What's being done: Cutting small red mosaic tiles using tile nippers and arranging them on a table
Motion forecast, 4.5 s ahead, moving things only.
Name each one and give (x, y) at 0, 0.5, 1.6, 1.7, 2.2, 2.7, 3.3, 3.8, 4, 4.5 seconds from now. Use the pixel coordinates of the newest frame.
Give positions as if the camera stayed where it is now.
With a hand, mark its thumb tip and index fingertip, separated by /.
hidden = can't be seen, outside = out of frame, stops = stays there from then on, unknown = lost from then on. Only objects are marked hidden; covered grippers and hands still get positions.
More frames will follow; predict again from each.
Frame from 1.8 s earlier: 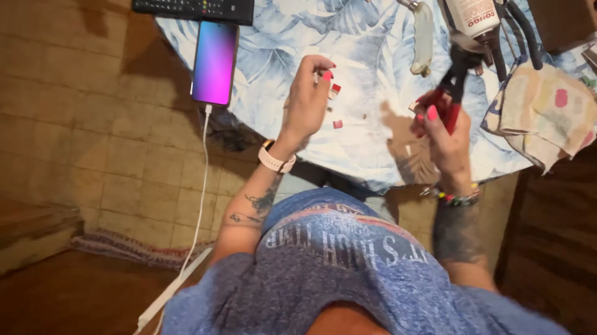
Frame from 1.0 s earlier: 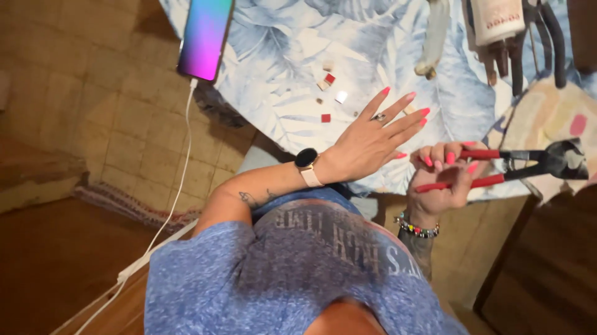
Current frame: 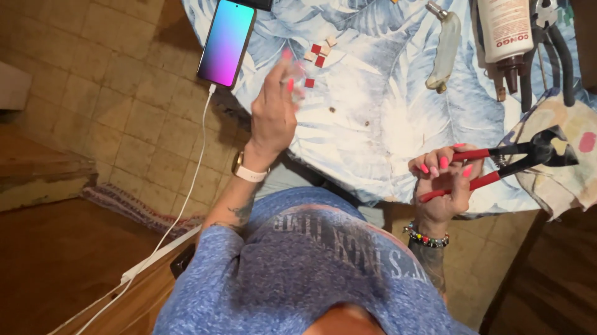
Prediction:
red-handled tile nippers: (508, 160) (488, 154) (491, 151) (491, 152) (484, 159) (462, 172) (448, 175) (437, 173) (429, 175) (411, 175)
small red mosaic tile: (310, 83) (306, 87) (343, 99) (343, 101) (358, 116) (391, 147) (389, 155) (384, 156) (379, 146) (386, 145)
left hand: (284, 86)/(285, 59) (304, 87)/(304, 85) (336, 93)/(345, 98) (337, 94)/(344, 100) (351, 113)/(353, 107) (388, 145)/(390, 139) (368, 136)/(381, 144) (383, 151)/(376, 166) (379, 138)/(367, 155) (380, 137)/(373, 151)
right hand: (466, 164)/(458, 152) (444, 161)/(442, 146) (453, 157)/(448, 141) (452, 158)/(448, 141) (444, 166)/(436, 152) (383, 166)/(412, 161) (381, 159)/(411, 155) (387, 167)/(408, 161) (411, 184)/(415, 178) (411, 201)/(418, 175)

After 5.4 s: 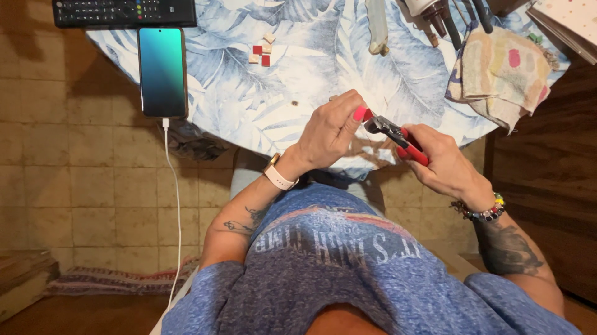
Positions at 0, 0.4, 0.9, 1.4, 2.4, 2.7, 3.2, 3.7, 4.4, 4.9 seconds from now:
red-handled tile nippers: (396, 136) (404, 138) (421, 138) (430, 138) (426, 137) (426, 137) (422, 140) stops
small red mosaic tile: (368, 114) (381, 115) (410, 114) (417, 113) (412, 111) (410, 115) (407, 118) stops
left hand: (361, 110)/(363, 121) (377, 111)/(375, 122) (407, 109)/(404, 120) (417, 105)/(409, 116) (410, 106)/(404, 118) (410, 109)/(403, 118) (405, 112)/(405, 117) (402, 110)/(398, 118) (403, 113)/(398, 123) (402, 114)/(398, 125)
right hand: (407, 161)/(399, 133) (415, 161)/(406, 134) (429, 161)/(426, 144) (431, 160)/(432, 134) (431, 158)/(429, 138) (430, 160)/(430, 133) (428, 161)/(426, 135) (423, 162)/(422, 134) (425, 163)/(422, 137) (427, 162)/(423, 144)

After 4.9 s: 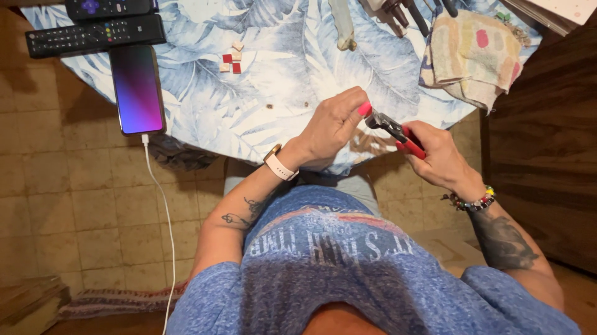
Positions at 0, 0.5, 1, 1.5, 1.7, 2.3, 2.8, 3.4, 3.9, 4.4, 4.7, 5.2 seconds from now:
right hand: (405, 151)/(399, 133) (405, 152)/(400, 125) (400, 151)/(397, 123) (399, 152)/(394, 127) (400, 152)/(395, 125) (405, 149)/(399, 130) (402, 150)/(396, 123) (397, 149)/(393, 123) (399, 153)/(394, 127) (402, 153)/(396, 127) (404, 151)/(398, 127) (401, 148)/(397, 120)

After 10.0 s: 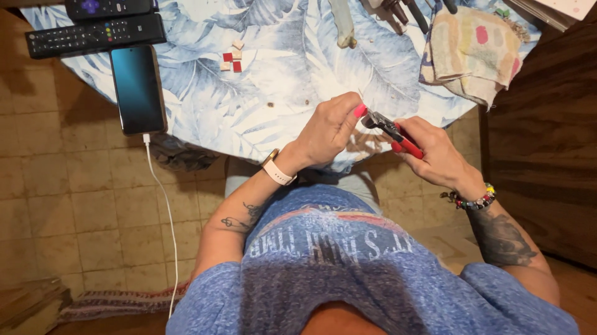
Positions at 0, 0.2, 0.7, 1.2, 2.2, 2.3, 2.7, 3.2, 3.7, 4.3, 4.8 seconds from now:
red-handled tile nippers: (392, 132) (391, 132) (394, 132) (400, 133) (397, 136) (396, 136) (396, 137) (415, 110) (421, 69) (414, 68) (414, 68)
small red mosaic tile: (364, 113) (364, 114) (368, 113) (371, 114) (366, 121) (366, 121) (367, 120) (320, 93) (273, 66) (274, 56) (291, 54)
left hand: (357, 108)/(361, 116) (358, 110)/(360, 118) (362, 110)/(365, 119) (368, 108)/(368, 118) (363, 114)/(368, 121) (362, 115)/(370, 120) (360, 115)/(370, 121) (335, 95)/(332, 112) (258, 52)/(268, 53) (265, 57)/(265, 36) (284, 52)/(286, 39)
right hand: (396, 153)/(392, 126) (396, 153)/(391, 127) (402, 153)/(397, 135) (404, 150)/(399, 124) (404, 155)/(395, 127) (404, 155)/(395, 129) (406, 156)/(398, 133) (401, 124)/(400, 113) (397, 84)/(390, 72) (387, 86)/(385, 75) (388, 85)/(385, 75)

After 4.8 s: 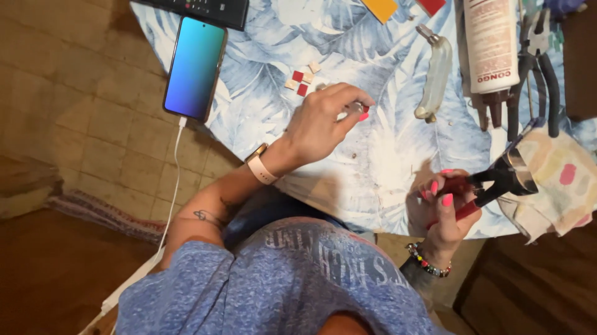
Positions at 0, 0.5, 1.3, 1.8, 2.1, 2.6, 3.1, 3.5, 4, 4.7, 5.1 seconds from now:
red-handled tile nippers: (483, 190) (475, 187) (471, 188) (474, 188) (483, 203) outside outside outside outside (494, 251) (482, 217)
left hand: (359, 112)/(369, 103) (379, 117)/(388, 100) (372, 109)/(385, 103) (362, 109)/(375, 108) (368, 165)/(371, 131) (462, 301)/(499, 271) (460, 301)/(504, 264) (453, 203)/(463, 154) (453, 208)/(466, 168) (359, 229)/(390, 229) (293, 116)/(285, 102)
right hand: (447, 191)/(448, 173) (439, 196)/(438, 179) (439, 196)/(439, 177) (443, 199)/(443, 176) (452, 213)/(449, 188) outside outside outside outside (470, 248)/(467, 218) (455, 222)/(451, 197)

